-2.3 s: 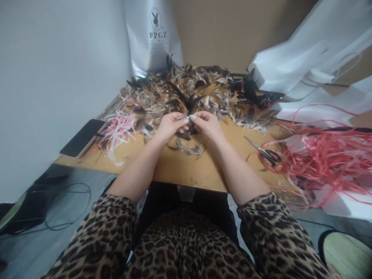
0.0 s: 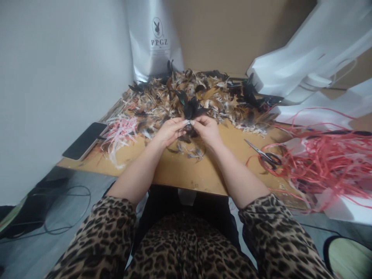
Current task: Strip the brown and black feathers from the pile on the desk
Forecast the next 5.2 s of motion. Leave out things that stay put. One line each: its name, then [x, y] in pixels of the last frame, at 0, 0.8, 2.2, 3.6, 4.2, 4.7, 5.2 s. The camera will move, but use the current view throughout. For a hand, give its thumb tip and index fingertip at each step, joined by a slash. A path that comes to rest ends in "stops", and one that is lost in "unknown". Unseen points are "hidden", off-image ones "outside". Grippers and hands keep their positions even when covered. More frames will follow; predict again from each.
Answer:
bunch of long black feathers: [189, 109] [193, 109] [198, 108] [196, 110] [192, 109] [191, 110] [189, 111]
left hand: [189, 123]/[186, 123] [192, 128]/[188, 128] [193, 129]/[190, 129] [193, 129]/[190, 127] [190, 124]/[190, 127] [195, 131]/[192, 129] [195, 133]/[192, 137]

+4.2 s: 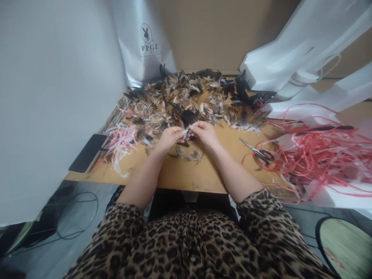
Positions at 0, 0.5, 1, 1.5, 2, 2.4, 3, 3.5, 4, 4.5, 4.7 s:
bunch of long black feathers: [187, 120] [186, 121] [185, 122] [186, 122] [181, 122] [180, 120] [228, 108] [254, 107] [264, 121] [261, 114] [261, 123]
bunch of brown feathers: hidden hidden hidden hidden hidden hidden [186, 124] [185, 125] [182, 122] [168, 113] [167, 114]
left hand: [187, 131]/[187, 133] [192, 138]/[189, 135] [192, 139]/[190, 143] [191, 143]/[188, 144] [189, 133]/[186, 135] [187, 131]/[184, 132] [188, 132]/[187, 129] [186, 132]/[185, 129] [183, 131]/[183, 127] [172, 121]/[171, 120] [168, 120]/[168, 119]
right hand: [189, 126]/[191, 129] [190, 125]/[193, 128] [189, 126]/[192, 129] [189, 126]/[193, 129] [188, 127]/[190, 129] [186, 129]/[189, 128] [234, 110]/[235, 111] [258, 113]/[257, 112] [263, 130]/[262, 129] [255, 119]/[253, 116] [208, 127]/[207, 128]

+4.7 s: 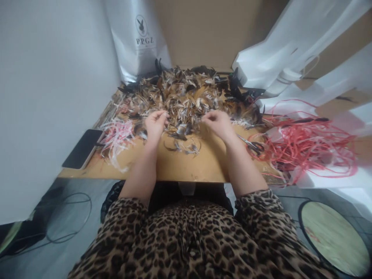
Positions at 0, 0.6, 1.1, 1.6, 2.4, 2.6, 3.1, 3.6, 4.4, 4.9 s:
bunch of brown feathers: [166, 108] [170, 110] [174, 114] [177, 116] [180, 121] [179, 122] [169, 112] [167, 112] [166, 111] [165, 109]
small dark brown feather: [181, 136] [179, 132] [183, 123] [183, 118] [182, 122] hidden hidden hidden hidden hidden
left hand: [167, 113]/[166, 113] [171, 116]/[171, 116] [176, 119]/[176, 120] [177, 123]/[177, 121] [179, 124]/[179, 124] [181, 126]/[179, 126] [172, 118]/[169, 118] stops
right hand: [206, 120]/[204, 121] [186, 133]/[187, 134] [188, 119]/[190, 120] [189, 116]/[188, 114] [181, 118]/[186, 121] [179, 119]/[184, 122] [173, 136]/[171, 134] [176, 127]/[176, 129] [176, 134]/[177, 136] [180, 121]/[181, 120]

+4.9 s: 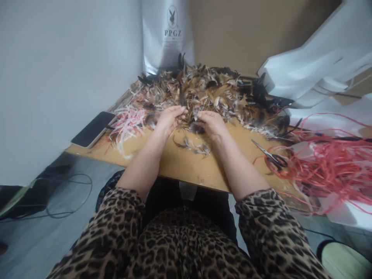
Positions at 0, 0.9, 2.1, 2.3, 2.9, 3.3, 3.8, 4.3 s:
bunch of brown feathers: [183, 99] [194, 111] [181, 98] [180, 98] [192, 111] stops
thin curved brown feather: [177, 143] [177, 143] [177, 143] [177, 142] [197, 115] [197, 113] hidden hidden
left hand: [186, 108]/[184, 109] [195, 117]/[195, 117] [185, 105]/[182, 107] [184, 105]/[181, 107] [194, 115]/[192, 116] [196, 117]/[195, 118] stops
right hand: [197, 114]/[197, 115] [197, 113]/[198, 114] [185, 140]/[187, 141] [185, 147]/[187, 148] [196, 111]/[201, 115] [197, 109]/[200, 115] [196, 111]/[198, 114] [195, 113]/[199, 116]

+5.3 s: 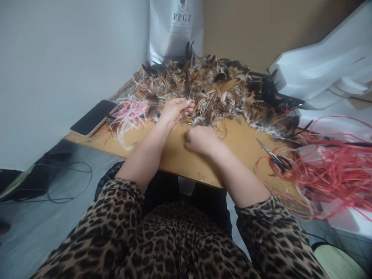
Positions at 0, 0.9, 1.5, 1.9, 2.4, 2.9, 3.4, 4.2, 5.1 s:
bunch of brown feathers: [189, 91] [199, 103] [200, 102] [200, 102] [196, 98] [182, 84] [194, 97] [200, 101] [202, 100]
small grey feather: [187, 140] [202, 104] [202, 104] hidden hidden hidden hidden hidden hidden
pale tan feather: hidden hidden hidden hidden hidden [180, 122] [204, 107] [204, 104] [206, 101]
left hand: [193, 100]/[190, 102] [200, 110]/[200, 109] [201, 110]/[200, 111] [203, 111]/[202, 113] [195, 103]/[195, 104] [184, 93]/[184, 92] [194, 104]/[194, 104] [201, 108]/[200, 110] [202, 110]/[201, 112]
right hand: [188, 142]/[190, 141] [203, 105]/[204, 108] [204, 103]/[204, 107] [202, 104]/[204, 109] [200, 107]/[199, 107] [182, 122]/[179, 122] [214, 103]/[209, 102] [203, 102]/[204, 109] [201, 104]/[203, 111]

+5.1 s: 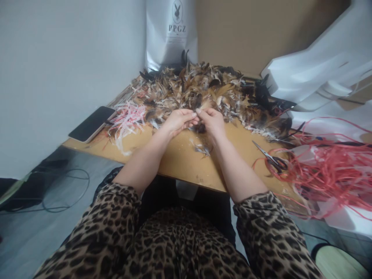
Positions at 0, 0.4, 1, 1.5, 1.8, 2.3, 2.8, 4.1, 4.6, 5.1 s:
bunch of brown feathers: [197, 105] [197, 107] [194, 104] [189, 96] [146, 71] [137, 72] [187, 95] [205, 107] [206, 111] [209, 112]
fluffy tan and white feather: hidden hidden hidden hidden hidden [164, 125] [205, 125] [200, 125] [212, 113] [215, 110]
left hand: [198, 114]/[197, 116] [199, 118]/[198, 119] [194, 112]/[193, 112] [191, 104]/[189, 108] [156, 81]/[160, 86] [148, 82]/[153, 85] [191, 103]/[190, 107] [206, 114]/[199, 119] [206, 119]/[204, 122] [207, 122]/[205, 124]
right hand: [196, 108]/[199, 115] [196, 111]/[200, 116] [193, 118]/[192, 112] [192, 118]/[192, 114] [170, 126]/[170, 128] [169, 131]/[169, 130] [206, 125]/[211, 125] [200, 126]/[202, 127] [209, 116]/[208, 119] [207, 117]/[208, 119]

